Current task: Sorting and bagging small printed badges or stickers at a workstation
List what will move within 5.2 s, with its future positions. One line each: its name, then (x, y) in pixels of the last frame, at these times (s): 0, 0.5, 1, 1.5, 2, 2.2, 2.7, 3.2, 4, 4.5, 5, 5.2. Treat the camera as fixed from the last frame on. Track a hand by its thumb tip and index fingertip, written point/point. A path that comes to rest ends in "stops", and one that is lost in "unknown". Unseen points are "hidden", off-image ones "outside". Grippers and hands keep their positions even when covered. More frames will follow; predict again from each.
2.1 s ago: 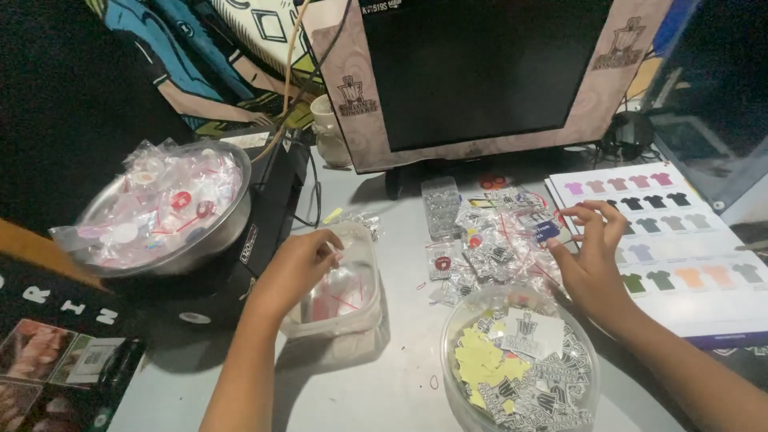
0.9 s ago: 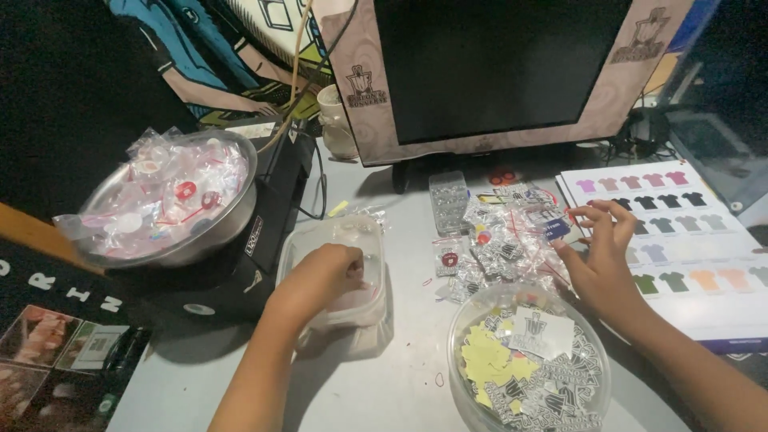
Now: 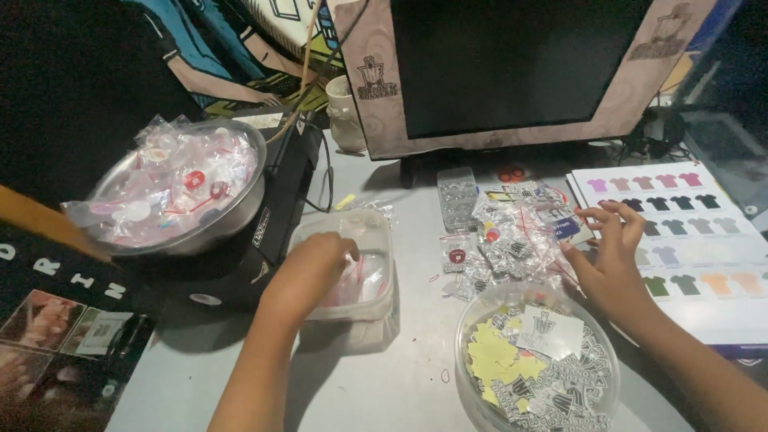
clear square plastic tub: (341, 266) (347, 283) (343, 356) (349, 358) (351, 353) (343, 357) (352, 355) (353, 354) (347, 355) (338, 322) (345, 281) (342, 279)
bundle of empty red-striped zip bags: (359, 281) (356, 291) (345, 337) (339, 346) (347, 339) (339, 343) (348, 335) (331, 328) (313, 348) (349, 334) (361, 288) (350, 295)
small clear zip bag: hidden hidden hidden hidden hidden hidden hidden hidden (314, 366) (474, 294) (551, 256) (553, 262)
left hand: (338, 265)/(352, 264) (362, 334)/(372, 333) (373, 395)/(386, 392) (383, 400)/outside (389, 397)/(384, 426) (382, 388)/outside (381, 395)/(380, 431) (371, 409)/outside (387, 402)/(390, 389) (375, 373)/(379, 359) (360, 340)/(358, 324) (442, 330)/(434, 274)
right hand: (563, 245)/(578, 216) (559, 247)/(577, 216) (561, 271)/(568, 237) (376, 392)/(382, 390) (380, 369)/(386, 367) (399, 334)/(370, 334) (381, 387)/(381, 334) (335, 351)/(329, 337) (335, 378)/(316, 360) (491, 283)/(492, 292) (569, 246)/(559, 248) (565, 250)/(555, 252)

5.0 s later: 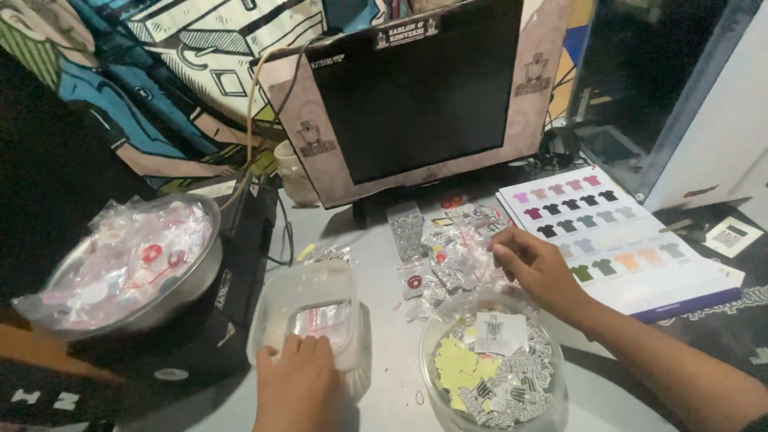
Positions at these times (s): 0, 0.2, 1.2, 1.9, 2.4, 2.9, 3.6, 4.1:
bundle of empty red-striped zip bags: (322, 324) (306, 331) (318, 320) stops
small clear zip bag: (484, 263) (486, 268) (472, 303) (472, 297) (479, 300) (467, 314) (464, 306) (464, 312)
left hand: (327, 376)/(322, 361) (400, 348)/(385, 296) (469, 306)/(461, 307) (470, 307)/(455, 316) (483, 322)/(475, 282) (463, 303)/(455, 304) (482, 327)/(466, 289) (479, 327)/(465, 300)
right hand: (496, 251)/(489, 255) (493, 256)/(487, 259) (472, 328)/(477, 305) (484, 307)/(486, 302) (483, 303)/(487, 290) (484, 319)/(473, 308) (482, 318)/(479, 312) (485, 311)/(478, 311)

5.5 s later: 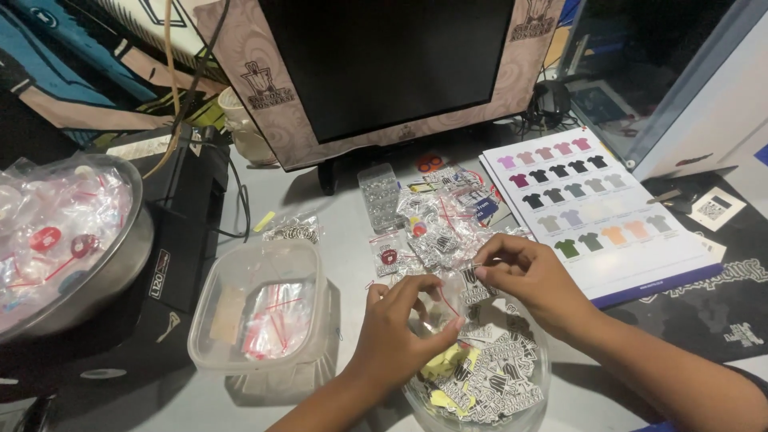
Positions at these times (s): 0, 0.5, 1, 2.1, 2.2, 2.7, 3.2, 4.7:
small clear zip bag: (438, 306) (446, 308) (444, 308) (451, 321) (453, 321) (453, 316) (455, 319) (436, 307)
black-and-white logo sticker: (475, 283) (467, 284) (466, 286) (474, 298) (473, 299) (471, 297) (463, 309) hidden
left hand: (462, 327)/(443, 291) (467, 328)/(444, 295) (468, 329)/(443, 295) (478, 337)/(452, 296) (478, 337)/(453, 293) (475, 329)/(452, 291) (475, 328)/(453, 298) (451, 316)/(443, 273)
right hand: (475, 273)/(479, 269) (470, 290)/(456, 270) (462, 293)/(469, 276) (461, 311)/(460, 303) (460, 312)/(466, 308) (460, 304)/(462, 297) (454, 314)/(470, 308) (451, 364)/(452, 358)

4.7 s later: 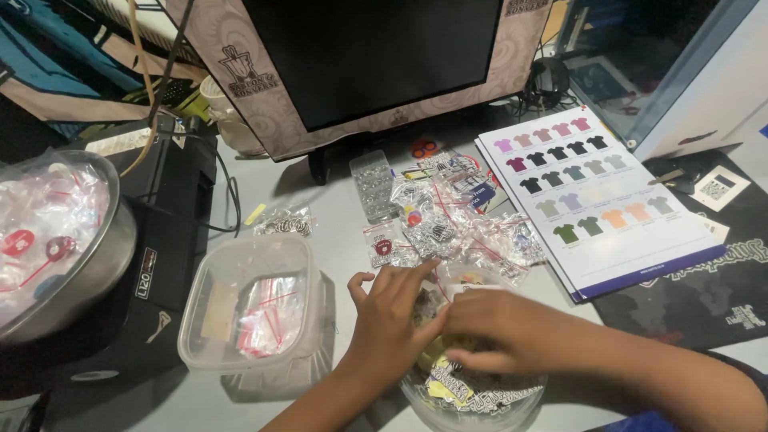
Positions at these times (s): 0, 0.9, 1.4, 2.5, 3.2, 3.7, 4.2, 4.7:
small clear zip bag: (431, 300) (430, 294) (431, 294) (439, 287) (441, 296) (449, 302) stops
black-and-white logo sticker: hidden hidden hidden (470, 272) (475, 285) (470, 290) (477, 289) (471, 284)
left hand: (446, 309)/(437, 265) (440, 303)/(434, 266) (437, 301)/(433, 267) (450, 303)/(437, 263) (451, 305)/(444, 276) (456, 303)/(453, 283) (458, 309)/(454, 286) (455, 308)/(452, 278)
right hand: (446, 359)/(447, 352) (455, 371)/(450, 349) (449, 375)/(455, 364) (459, 276)/(461, 266) (456, 291)/(460, 289) (458, 300)/(468, 299) (456, 300)/(469, 299) (455, 299)/(454, 281)

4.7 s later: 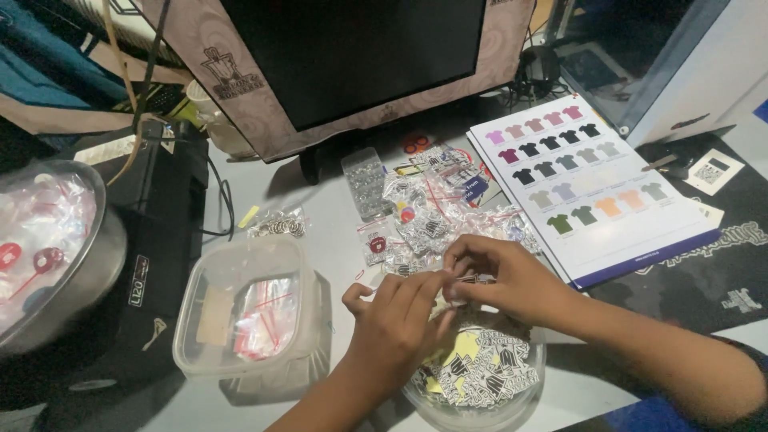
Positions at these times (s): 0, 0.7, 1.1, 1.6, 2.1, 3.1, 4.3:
black-and-white logo sticker: (463, 281) (460, 288) (463, 286) (465, 287) (453, 291) (450, 297) (452, 308)
left hand: (448, 305)/(443, 276) (451, 311)/(449, 269) (451, 311)/(452, 270) (462, 322)/(457, 273) (460, 315)/(450, 274) (459, 322)/(445, 281) (466, 330)/(449, 288)
right hand: (447, 297)/(446, 278) (447, 301)/(446, 292) (448, 304)/(457, 298) (446, 309)/(456, 301) (449, 295)/(452, 297) (447, 301)/(457, 302) (446, 313)/(466, 308)

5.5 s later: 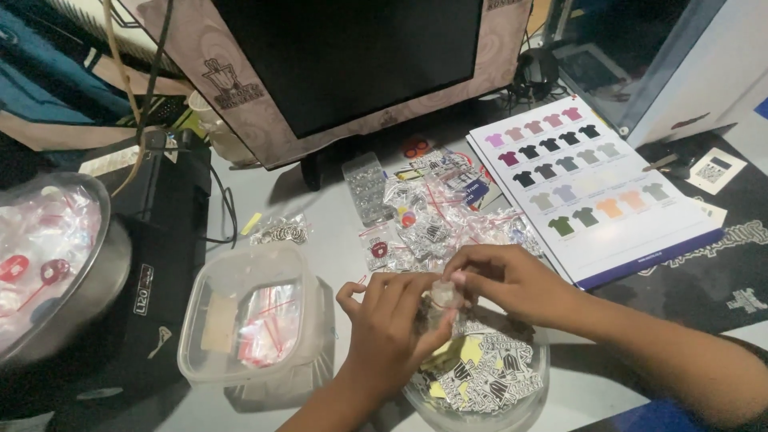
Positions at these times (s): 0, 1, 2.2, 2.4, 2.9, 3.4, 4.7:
black-and-white logo sticker: hidden (461, 306) (472, 281) (472, 286) (481, 292) (471, 282) (468, 285)
left hand: (451, 312)/(437, 283) (439, 307)/(432, 275) (452, 313)/(439, 273) (454, 312)/(441, 276) (456, 318)/(445, 275) (455, 314)/(451, 278) (461, 325)/(454, 276)
right hand: (455, 280)/(445, 285) (462, 290)/(463, 302) (458, 299)/(455, 267) (458, 306)/(457, 276) (458, 295)/(455, 277) (453, 288)/(445, 254) (448, 295)/(457, 300)

